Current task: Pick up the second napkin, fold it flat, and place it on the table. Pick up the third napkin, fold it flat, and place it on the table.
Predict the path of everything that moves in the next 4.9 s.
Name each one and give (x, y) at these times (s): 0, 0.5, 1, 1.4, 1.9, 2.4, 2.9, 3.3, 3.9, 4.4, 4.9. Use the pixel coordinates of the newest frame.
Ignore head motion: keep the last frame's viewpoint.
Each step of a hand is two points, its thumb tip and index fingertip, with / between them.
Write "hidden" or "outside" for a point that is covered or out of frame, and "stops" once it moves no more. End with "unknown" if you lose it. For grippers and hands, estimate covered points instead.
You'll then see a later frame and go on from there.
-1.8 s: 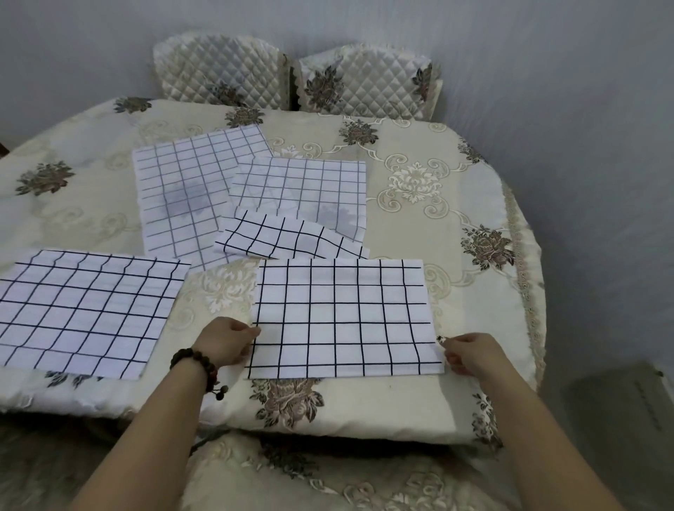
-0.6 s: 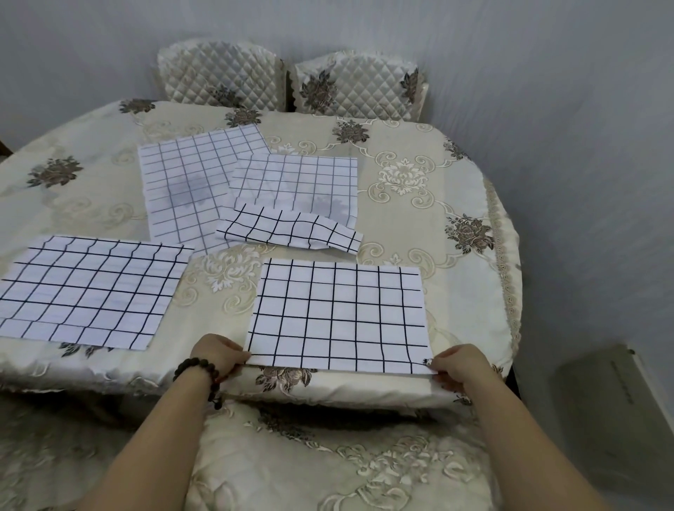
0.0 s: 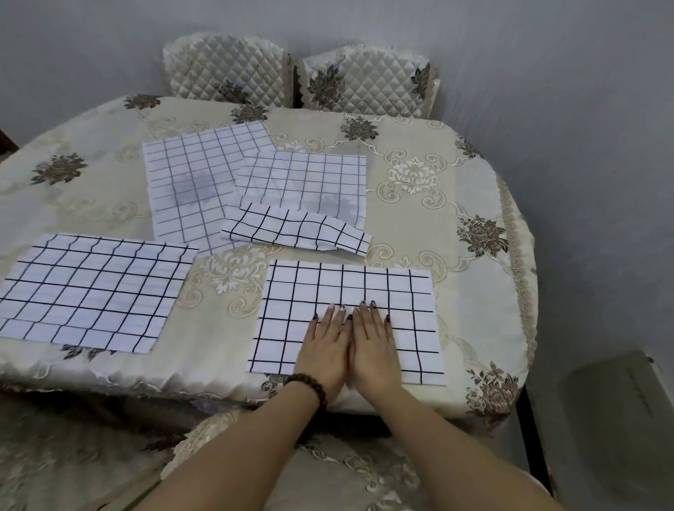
left hand: (348, 341)/(347, 310) (331, 340)/(316, 306) (298, 330)/(272, 298) (339, 295)/(339, 268) (320, 295)/(305, 264) (306, 293)/(288, 265) (340, 217)/(357, 226) (503, 282)/(526, 305) outside outside (642, 248)/(660, 255)
right hand: (351, 343)/(356, 327) (359, 343)/(373, 317) (401, 336)/(425, 306) (344, 295)/(348, 266) (370, 294)/(390, 267) (383, 293)/(404, 268) (475, 253)/(449, 253) outside outside outside outside

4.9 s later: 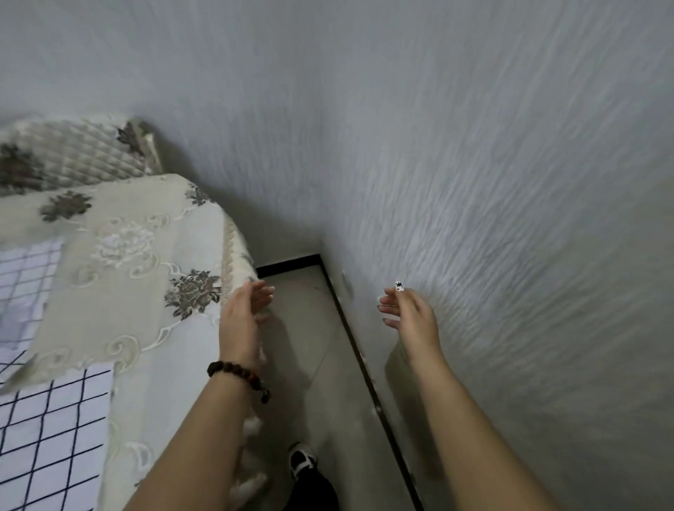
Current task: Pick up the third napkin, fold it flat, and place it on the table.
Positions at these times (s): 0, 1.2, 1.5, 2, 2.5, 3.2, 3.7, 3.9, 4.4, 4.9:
white napkin with black grid: (21, 306) (21, 306) (21, 306) (21, 306) (21, 306) outside (59, 291) (67, 290) (79, 282) outside
left hand: (247, 284)/(269, 283) (59, 210)/(68, 205) (4, 271)/(6, 265) outside outside outside (27, 251)/outside (47, 260)/(6, 275) (21, 235)/(21, 262) outside
right hand: (395, 288)/(382, 293) (158, 150)/(149, 156) (81, 179)/(76, 188) outside/(0, 289) outside (36, 254)/(26, 255) (143, 217)/(141, 222) (158, 212)/(155, 214) (148, 198)/(147, 196) outside

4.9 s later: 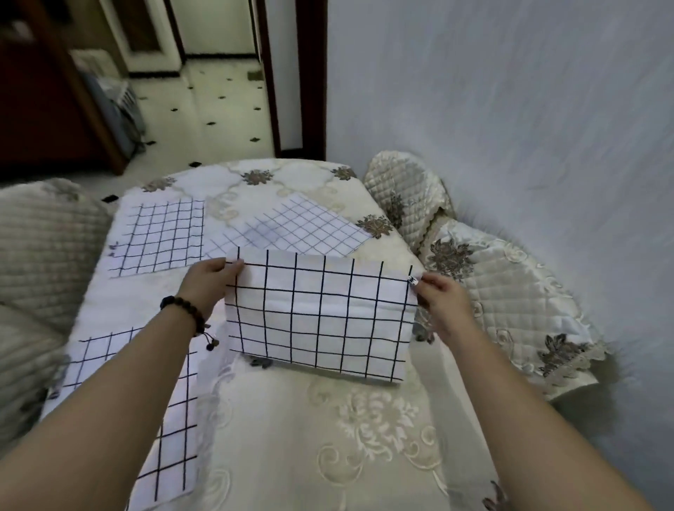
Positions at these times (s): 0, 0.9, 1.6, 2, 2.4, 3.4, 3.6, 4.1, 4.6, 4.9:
white napkin with black grid: (319, 314) (297, 174) (306, 269) (308, 330) (317, 396) (312, 426) (312, 419) (311, 414) stops
left hand: (242, 257)/(245, 261) (146, 100)/(160, 108) (170, 269)/(181, 272) (179, 353)/(189, 355) (179, 435)/(194, 434) (222, 396)/(217, 402) (225, 382)/(219, 390) (229, 369)/(220, 379) (229, 363)/(220, 366) (304, 445)/(302, 425)
right hand: (411, 278)/(411, 270) (431, 117)/(438, 107) (409, 254)/(408, 251) (422, 322)/(418, 322) (445, 389)/(444, 388) (382, 366)/(381, 365) (379, 356)/(376, 357) (378, 346)/(379, 351) (373, 347)/(379, 343) (310, 432)/(310, 411)

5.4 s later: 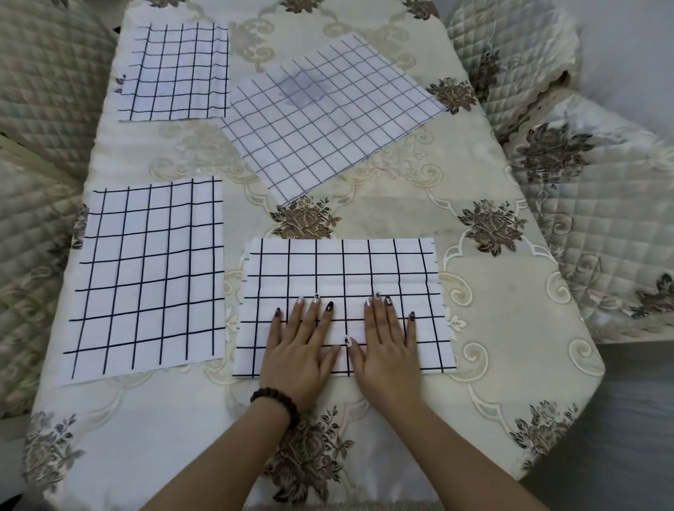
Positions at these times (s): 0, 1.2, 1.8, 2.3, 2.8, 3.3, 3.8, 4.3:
left hand: (333, 343)/(321, 308) (328, 363)/(316, 333) (268, 371)/(254, 334) (268, 351)/(245, 312) (318, 315)/(304, 285) (281, 315)/(255, 282) (243, 354)/(219, 346) (247, 369)/(238, 378)
right hand: (356, 339)/(376, 304) (358, 365)/(371, 330) (434, 368)/(448, 335) (424, 348)/(444, 308) (344, 317)/(355, 282) (393, 312)/(410, 278) (362, 252)/(360, 228) (359, 253)/(362, 234)

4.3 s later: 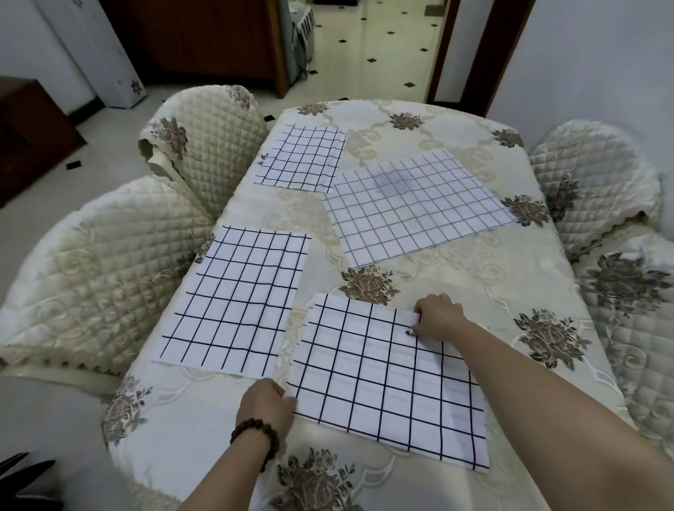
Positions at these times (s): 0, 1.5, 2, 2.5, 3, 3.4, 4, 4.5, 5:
white napkin with black grid: (388, 374) (522, 349) (521, 344) (524, 347) (520, 341) stops
left hand: (287, 398)/(279, 402) (467, 334)/(458, 334) (467, 327)/(457, 335) (460, 336)/(458, 342) (461, 318)/(453, 310) (484, 342)/(459, 331) (490, 290)/(475, 262) (492, 290)/(472, 261) (493, 385)/(471, 359)
right hand: (409, 326)/(416, 310) (578, 362)/(588, 374) (574, 356)/(583, 368) (586, 373)/(584, 381) (592, 356)/(603, 354) (497, 344)/(504, 326) (505, 292)/(515, 271) (553, 312)/(578, 296) (507, 376)/(527, 356)

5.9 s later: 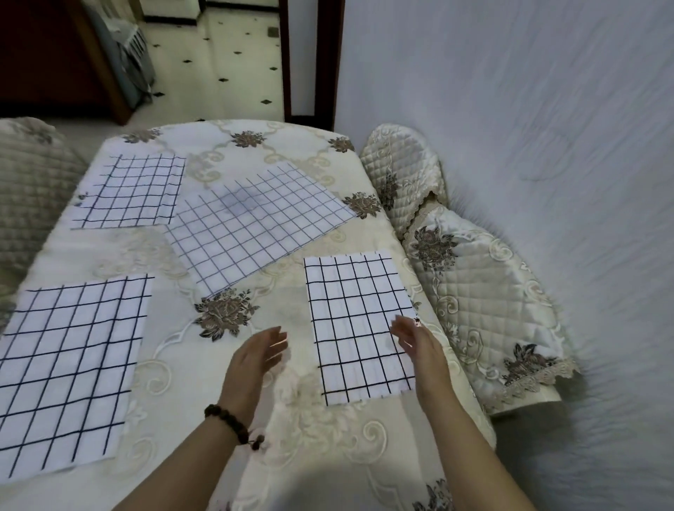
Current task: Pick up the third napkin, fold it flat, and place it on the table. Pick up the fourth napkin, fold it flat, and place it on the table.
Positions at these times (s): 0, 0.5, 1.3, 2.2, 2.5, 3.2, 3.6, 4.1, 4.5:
left hand: (264, 337)/(280, 333) outside unknown
right hand: (410, 328)/(390, 322) (213, 354)/(191, 365) outside outside outside outside outside outside (23, 84)/(16, 84)

